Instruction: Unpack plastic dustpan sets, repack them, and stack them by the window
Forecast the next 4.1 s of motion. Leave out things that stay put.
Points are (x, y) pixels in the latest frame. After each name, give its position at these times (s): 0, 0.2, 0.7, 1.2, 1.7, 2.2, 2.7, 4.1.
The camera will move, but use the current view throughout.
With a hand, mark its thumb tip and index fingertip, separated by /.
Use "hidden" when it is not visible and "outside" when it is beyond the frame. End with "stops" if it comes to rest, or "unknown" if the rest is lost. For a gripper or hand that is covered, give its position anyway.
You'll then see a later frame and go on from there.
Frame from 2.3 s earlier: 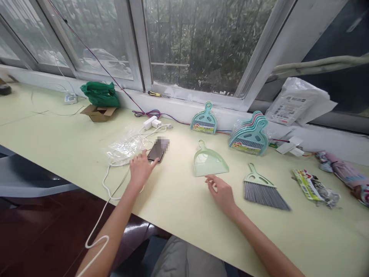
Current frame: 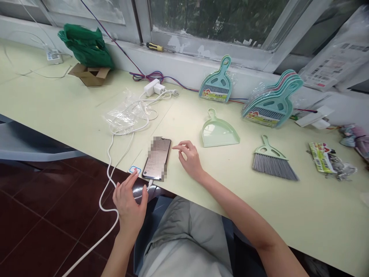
left hand: (145, 187)/(139, 173) (147, 187)/(143, 174) (150, 187)/(149, 175) (150, 188)/(148, 176) (150, 188)/(149, 175) (149, 187)/(149, 175) (151, 187)/(150, 176) (147, 192)/(145, 179)

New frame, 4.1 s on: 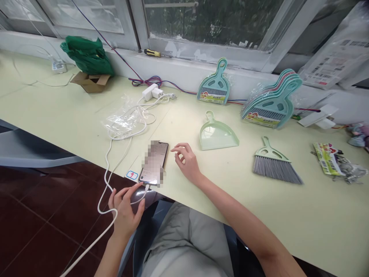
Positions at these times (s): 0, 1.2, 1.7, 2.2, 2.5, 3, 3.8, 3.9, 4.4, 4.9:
left hand: (142, 198)/(140, 184) (148, 183)/(151, 174) (156, 177)/(157, 167) (146, 184)/(147, 175) (145, 192)/(146, 184) (143, 197)/(142, 187) (141, 194)/(141, 185) (143, 194)/(144, 184) (152, 185)/(150, 172) (143, 194)/(145, 183)
right hand: (177, 155)/(170, 152) (179, 155)/(169, 152) (179, 155)/(169, 153) (179, 155)/(170, 153) (179, 155)/(169, 153) (179, 156)/(170, 153) (178, 159)/(166, 158) stops

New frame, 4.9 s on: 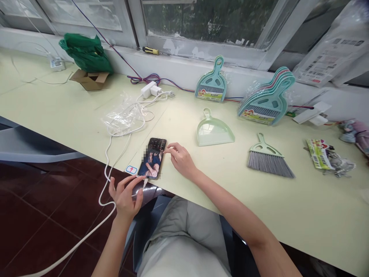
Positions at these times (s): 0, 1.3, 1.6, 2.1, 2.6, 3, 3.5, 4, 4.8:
smartphone: (153, 158) (153, 158) (153, 158) (153, 159) (153, 127) stops
light green dustpan: (214, 130) (214, 130) (214, 130) (214, 130) (214, 130) (219, 134) (226, 141) (249, 148) (250, 151)
green hand brush with gray bristles: (268, 157) (268, 157) (268, 157) (268, 157) (268, 157) (259, 155) (259, 160) (249, 145) (249, 145)
left hand: (142, 187)/(144, 177) (158, 177)/(156, 163) (157, 172)/(155, 158) (159, 181)/(134, 163) (165, 138)/(153, 124) (207, 123)/(205, 121) (209, 131)/(206, 135) (229, 147)/(228, 149) (230, 136)/(235, 128)
right hand: (175, 155)/(163, 154) (175, 155)/(163, 154) (175, 155)/(163, 154) (167, 155)/(167, 155) (226, 133)/(224, 132) (265, 148)/(269, 149) (258, 150)/(260, 146) (242, 142)/(244, 135) (239, 140)/(241, 132)

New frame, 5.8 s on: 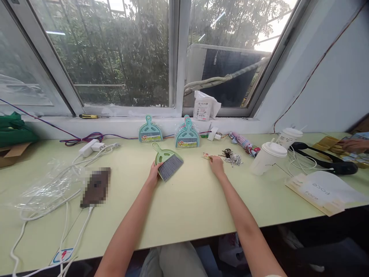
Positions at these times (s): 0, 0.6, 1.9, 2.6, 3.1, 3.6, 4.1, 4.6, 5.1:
light green dustpan: (168, 162) (165, 163) (173, 163) (172, 165) (174, 163) (183, 159) (171, 167) (170, 169) (170, 166)
green hand brush with gray bristles: (169, 164) (167, 164) (171, 161) (171, 164) (173, 162) (181, 158) (170, 167) stops
colorful paper label: (208, 157) (192, 164) (175, 165) (174, 167) (176, 165) (185, 162) (175, 168) stops
clear plastic bag: (47, 189) (47, 189) (39, 201) (44, 202) (107, 157) (139, 162) (141, 163) (148, 156) (152, 155)
left hand: (164, 162)/(162, 160) (163, 163)/(160, 160) (92, 173)/(87, 171) (82, 173)/(79, 172) (124, 161)/(129, 156) (146, 166)/(143, 165) (142, 166)/(148, 164) (156, 164)/(158, 159) (153, 159)/(151, 155)
right hand: (210, 160)/(207, 159) (191, 164)/(190, 158) (176, 167)/(179, 163) (175, 168)/(178, 164) (177, 167)/(180, 163) (185, 163)/(188, 160) (177, 168)/(178, 164) (173, 171)/(175, 167) (174, 168)/(175, 166)

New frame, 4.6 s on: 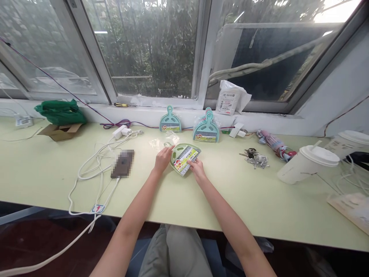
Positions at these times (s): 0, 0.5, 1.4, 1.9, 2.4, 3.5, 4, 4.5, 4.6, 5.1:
light green dustpan: (184, 158) (184, 154) (186, 152) (191, 147) (195, 145) (190, 146) (179, 154) stops
green hand brush with gray bristles: (183, 156) (184, 154) (187, 153) (191, 148) (195, 146) (191, 146) (180, 156) stops
colorful paper label: (186, 159) (186, 157) (189, 156) (193, 152) (196, 150) (192, 150) (180, 154) stops
clear plastic bag: (164, 142) (168, 141) (177, 141) (183, 143) (188, 143) (186, 145) (175, 153) stops
left hand: (172, 152)/(174, 147) (169, 146)/(168, 143) (180, 153)/(182, 152) (184, 155)/(189, 154) (189, 158)/(193, 154) (185, 156)/(184, 152) (173, 154)/(176, 153) stops
right hand: (187, 160)/(189, 157) (188, 158)/(190, 156) (191, 156)/(192, 153) (194, 155)/(196, 152) (197, 153)/(199, 150) (198, 152)/(196, 155) (190, 162)/(187, 163) (189, 163)/(187, 164) (186, 164)/(185, 166) (188, 163)/(189, 160)

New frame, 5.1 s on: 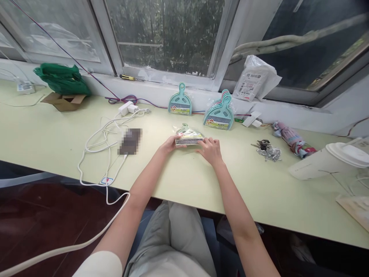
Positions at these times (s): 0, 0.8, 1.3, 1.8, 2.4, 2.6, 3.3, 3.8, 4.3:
light green dustpan: (188, 138) (187, 136) (190, 139) (192, 140) (199, 138) (202, 137) (198, 136) (200, 133) (188, 124)
green hand brush with gray bristles: (188, 139) (187, 137) (190, 139) (192, 141) (199, 139) (201, 138) (198, 137) (199, 134) (188, 125)
colorful paper label: (188, 137) (187, 136) (190, 139) (192, 140) (199, 137) (202, 136) (199, 137) (198, 138) (187, 129)
clear plastic bag: (187, 136) (187, 135) (190, 137) (192, 139) (198, 136) (201, 136) (198, 135) (200, 132) (188, 123)
left hand: (182, 137)/(185, 136) (178, 136)/(180, 133) (182, 140)/(185, 139) (185, 142)/(185, 140) (189, 136)/(180, 125) (195, 148)/(195, 139) (192, 138)/(193, 137) (190, 141)/(181, 131) (177, 132)/(177, 129)
right hand: (198, 147)/(199, 145) (203, 145)/(198, 143) (205, 141)/(204, 143) (208, 141)/(208, 143) (211, 141)/(210, 139) (215, 140)/(213, 138) (210, 140)/(206, 140) (209, 141)/(217, 131) (197, 133)/(197, 131)

